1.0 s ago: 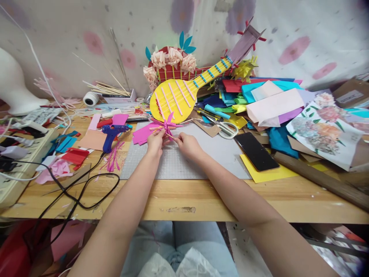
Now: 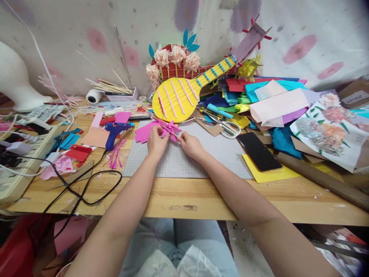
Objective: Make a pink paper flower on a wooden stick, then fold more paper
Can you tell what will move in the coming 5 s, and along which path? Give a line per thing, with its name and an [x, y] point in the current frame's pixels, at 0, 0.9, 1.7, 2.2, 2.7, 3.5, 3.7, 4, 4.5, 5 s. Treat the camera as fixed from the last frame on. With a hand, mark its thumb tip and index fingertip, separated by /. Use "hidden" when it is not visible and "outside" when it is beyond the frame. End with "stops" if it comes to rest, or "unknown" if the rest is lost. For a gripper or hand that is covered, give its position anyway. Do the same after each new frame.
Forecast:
left hand: [169, 134]/[163, 130] [166, 136]/[166, 135] [167, 134]/[164, 132] [167, 134]/[163, 132] [166, 134]/[164, 130] [169, 133]/[169, 135] [169, 131]/[170, 134] [169, 131]/[168, 134] [170, 129]/[169, 133] [171, 130]/[168, 137]

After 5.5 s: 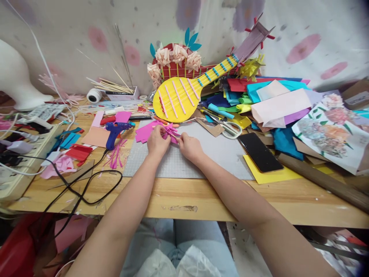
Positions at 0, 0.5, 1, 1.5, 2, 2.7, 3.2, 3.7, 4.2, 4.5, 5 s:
pink paper flower: [170, 132] [169, 131] [170, 132] [169, 133] [168, 132] [169, 130] [168, 131] [163, 129] [168, 131] [175, 131] [176, 132]
thin wooden stick: [176, 136] [176, 136] [175, 137] [173, 137] [173, 137] [175, 136] [174, 137] [172, 140] [181, 128] stops
left hand: [168, 136]/[165, 132] [167, 134]/[166, 131] [166, 135]/[164, 130] [166, 136]/[162, 128] [165, 134]/[157, 129] [166, 134]/[161, 127] [166, 135]/[161, 128] [160, 133]/[155, 128] [165, 134]/[160, 128] [167, 134]/[163, 127] [177, 141]/[173, 133]

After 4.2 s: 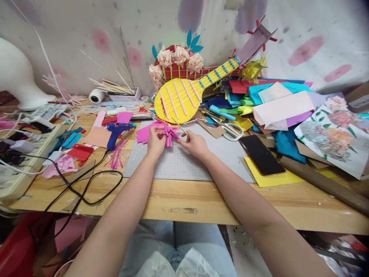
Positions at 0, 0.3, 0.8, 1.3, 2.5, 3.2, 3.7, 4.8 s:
pink paper flower: [168, 132] [176, 132] [176, 134] [177, 133] [176, 134] stops
left hand: [166, 136]/[161, 129] [168, 136]/[164, 128] [178, 143]/[174, 134] [178, 142]/[173, 134] [177, 140]/[174, 131] [177, 140]/[179, 133] [175, 141]/[180, 133] [174, 139]/[176, 133]

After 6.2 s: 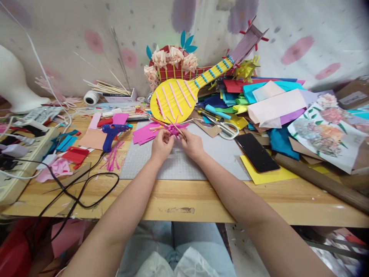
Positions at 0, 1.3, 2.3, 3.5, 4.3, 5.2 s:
pink paper flower: [174, 131] [176, 133] [176, 134] [165, 129] [171, 135] [171, 131]
thin wooden stick: [178, 130] [180, 129] [179, 129] [169, 137] hidden hidden
left hand: [173, 136]/[170, 135] [171, 142]/[173, 141] [173, 138]/[172, 138] [166, 131]/[160, 133] [167, 137]/[166, 130] [173, 133]/[168, 132]
right hand: [180, 136]/[177, 132] [176, 137]/[178, 137] [176, 139]/[176, 139] [174, 142]/[174, 142] [179, 137]/[180, 138] [173, 135]/[172, 128]

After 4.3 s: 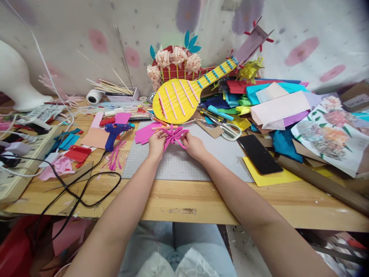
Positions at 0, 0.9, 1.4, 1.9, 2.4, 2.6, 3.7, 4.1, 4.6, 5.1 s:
pink paper flower: [173, 135] [174, 132] [174, 130] [176, 130] [174, 130] [170, 129] [168, 132] stops
left hand: [169, 137]/[168, 130] [175, 133]/[171, 132] [175, 132]/[170, 133] [175, 134]/[172, 133] [174, 131]/[170, 132] [169, 130]/[166, 132] [166, 135]/[165, 136] stops
right hand: [181, 137]/[182, 138] [176, 136]/[175, 128] [177, 132]/[177, 129] [178, 131]/[178, 129] [176, 134]/[177, 129] [174, 140]/[180, 131] [176, 139]/[179, 143] stops

